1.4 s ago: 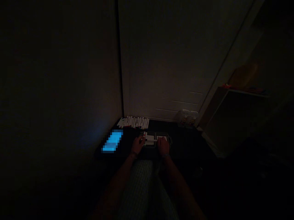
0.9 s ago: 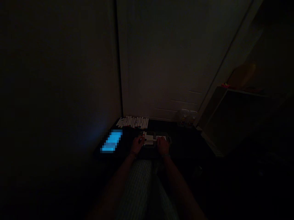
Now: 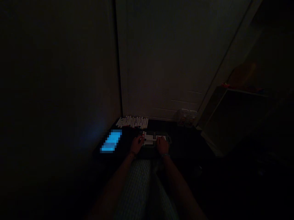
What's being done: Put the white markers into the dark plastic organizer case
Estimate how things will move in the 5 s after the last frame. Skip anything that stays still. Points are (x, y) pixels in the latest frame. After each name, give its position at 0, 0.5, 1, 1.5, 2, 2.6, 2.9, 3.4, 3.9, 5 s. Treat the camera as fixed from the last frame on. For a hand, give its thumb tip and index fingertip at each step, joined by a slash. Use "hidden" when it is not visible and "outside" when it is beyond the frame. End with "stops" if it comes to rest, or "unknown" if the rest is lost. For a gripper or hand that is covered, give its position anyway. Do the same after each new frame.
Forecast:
white marker: (151, 140) (150, 140) (151, 138) (150, 138) (156, 133) (155, 136) (154, 139) (160, 134) (158, 134) (150, 139)
left hand: (144, 138)/(144, 139) (144, 138)/(144, 138) (144, 138)/(144, 137) (143, 137)/(143, 136) (150, 144)/(149, 134) (147, 141)/(145, 135) (150, 144)/(149, 136) (153, 149)/(151, 137) (152, 148)/(150, 138) (143, 139)/(142, 136)
right hand: (158, 138)/(158, 141) (158, 138)/(158, 141) (159, 138)/(158, 138) (155, 140)/(153, 138) (161, 138)/(159, 134) (158, 139)/(157, 135) (154, 142)/(153, 138) (164, 137)/(163, 134) (164, 137)/(163, 136) (157, 139)/(155, 137)

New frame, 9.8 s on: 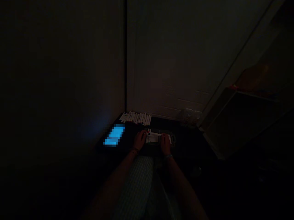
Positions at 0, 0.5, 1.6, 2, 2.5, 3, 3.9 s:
left hand: (146, 134)/(148, 133) (142, 132)/(144, 132) (151, 138)/(152, 138) (149, 136)/(150, 134) (153, 142)/(151, 132) (153, 143)/(151, 132) (151, 141)/(150, 132)
right hand: (163, 136)/(161, 135) (158, 139)/(156, 134) (153, 132)/(152, 130) (159, 126)/(159, 128) (152, 128)/(153, 129) stops

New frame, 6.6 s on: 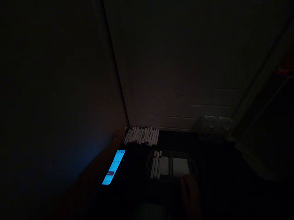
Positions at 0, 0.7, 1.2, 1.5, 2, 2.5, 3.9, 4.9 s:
white marker: hidden (156, 140) (168, 169) (169, 167) (169, 173) (162, 169) (166, 167) (165, 167)
right hand: (181, 182)/(179, 179) (184, 167)/(179, 163) (183, 168)/(177, 166) (182, 168)/(183, 159) (170, 167)/(175, 149) (165, 178)/(163, 166) (179, 172)/(175, 167) (178, 173)/(174, 169)

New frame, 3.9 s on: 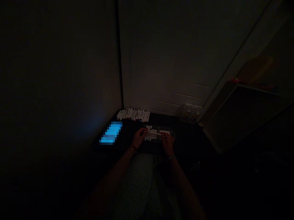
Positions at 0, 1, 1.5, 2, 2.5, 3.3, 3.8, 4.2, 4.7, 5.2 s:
white marker: (154, 133) (153, 133) (153, 132) (145, 128) (152, 133) (155, 130) (154, 131) stops
left hand: (147, 132)/(148, 131) (147, 131)/(147, 129) (148, 132)/(149, 129) (148, 131)/(150, 131) (152, 136)/(153, 136) (149, 134)/(150, 131) (153, 137)/(150, 131) (149, 133)/(150, 130) (153, 138)/(150, 131) (153, 138)/(150, 131)
right hand: (163, 135)/(161, 134) (162, 136)/(160, 135) (159, 136)/(158, 135) (156, 135)/(155, 136) (154, 128)/(154, 128) (157, 122)/(157, 123) (155, 124)/(155, 125) (154, 124)/(154, 126) (152, 126)/(154, 126) (152, 126)/(155, 126)

